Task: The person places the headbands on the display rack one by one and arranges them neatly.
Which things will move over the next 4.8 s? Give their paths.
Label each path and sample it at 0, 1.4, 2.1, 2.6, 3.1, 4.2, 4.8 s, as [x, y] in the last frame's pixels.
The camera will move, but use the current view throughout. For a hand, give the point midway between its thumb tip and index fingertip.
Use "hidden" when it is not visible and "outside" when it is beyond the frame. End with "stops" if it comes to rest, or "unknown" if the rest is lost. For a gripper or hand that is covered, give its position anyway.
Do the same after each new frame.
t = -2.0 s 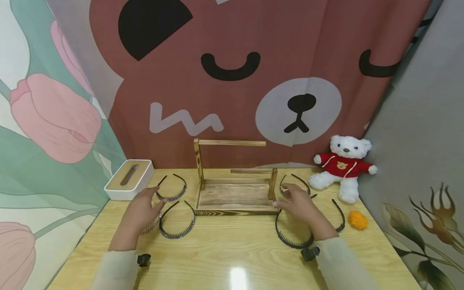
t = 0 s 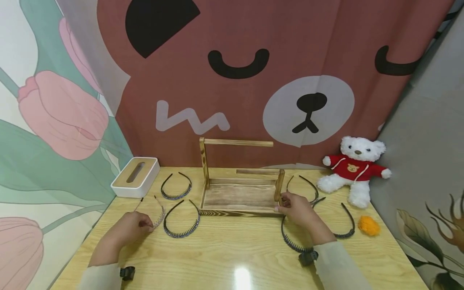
thin pink beaded headband: [152, 213] [169, 171] [190, 129] [215, 143] [217, 152] stops
left hand: [153, 230] [168, 165] [182, 128] [212, 139] [217, 146] [207, 161] [187, 222]

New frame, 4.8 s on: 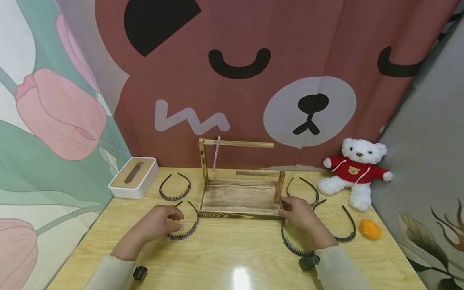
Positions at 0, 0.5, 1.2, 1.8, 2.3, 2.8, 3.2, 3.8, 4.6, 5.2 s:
blue rhinestone headband: [183, 220] [180, 220] [181, 213] [174, 173] [189, 135] [200, 134] [207, 149] [210, 153] stops
left hand: [185, 224] [179, 243] [179, 213] [172, 161] [182, 128] [194, 126] [204, 139] [211, 146] [191, 168] [172, 197]

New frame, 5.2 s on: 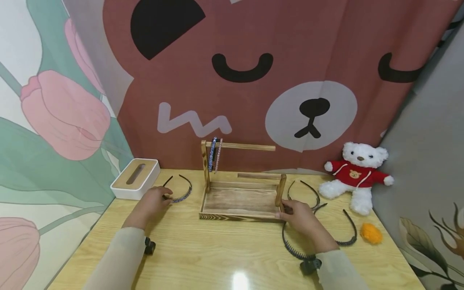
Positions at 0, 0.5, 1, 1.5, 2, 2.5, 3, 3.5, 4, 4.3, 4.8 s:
blue rhinestone headband: [177, 188] [177, 188] [180, 185] [175, 183] [172, 159] [187, 131] [198, 125] [201, 133] [206, 149] [208, 152] [209, 153]
left hand: [173, 199] [171, 200] [178, 196] [172, 175] [163, 154] [176, 126] [189, 122] [194, 130] [202, 145] [206, 150] [207, 152]

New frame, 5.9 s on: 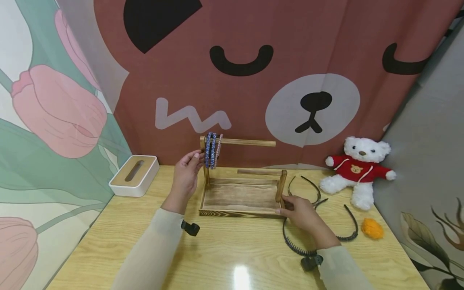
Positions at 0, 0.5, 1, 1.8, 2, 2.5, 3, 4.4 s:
dark navy beaded headband: [297, 236] [297, 236] [297, 236] [297, 236] [297, 236] [297, 236] [297, 236] [307, 215]
left hand: [202, 153] [205, 193] [206, 199] stops
right hand: [281, 203] [281, 203] [281, 203] [281, 203] [280, 203] [283, 202] [305, 246] [321, 224]

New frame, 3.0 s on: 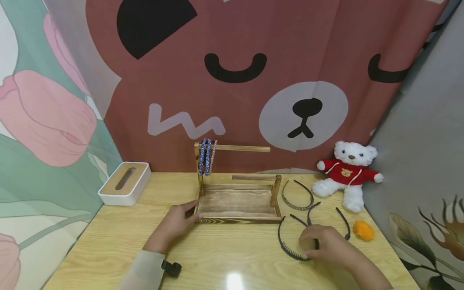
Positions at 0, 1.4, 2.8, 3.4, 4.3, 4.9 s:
dark navy beaded headband: [296, 238] [302, 219] [280, 142] [256, 137] [231, 156] [221, 159]
right hand: [301, 250] [317, 227] [293, 139] [263, 131] [233, 150] [223, 153]

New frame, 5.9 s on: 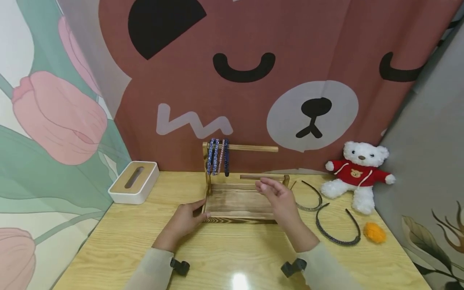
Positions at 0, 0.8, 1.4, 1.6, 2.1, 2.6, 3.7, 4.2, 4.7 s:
black toothed headband: [338, 225] [338, 225] [338, 222] [338, 225] [323, 233] [317, 222] [314, 171] [302, 153] [275, 148]
right hand: [262, 183] [340, 231] [344, 244] [343, 248] [329, 259] [331, 225] [322, 164] [310, 144] [281, 139]

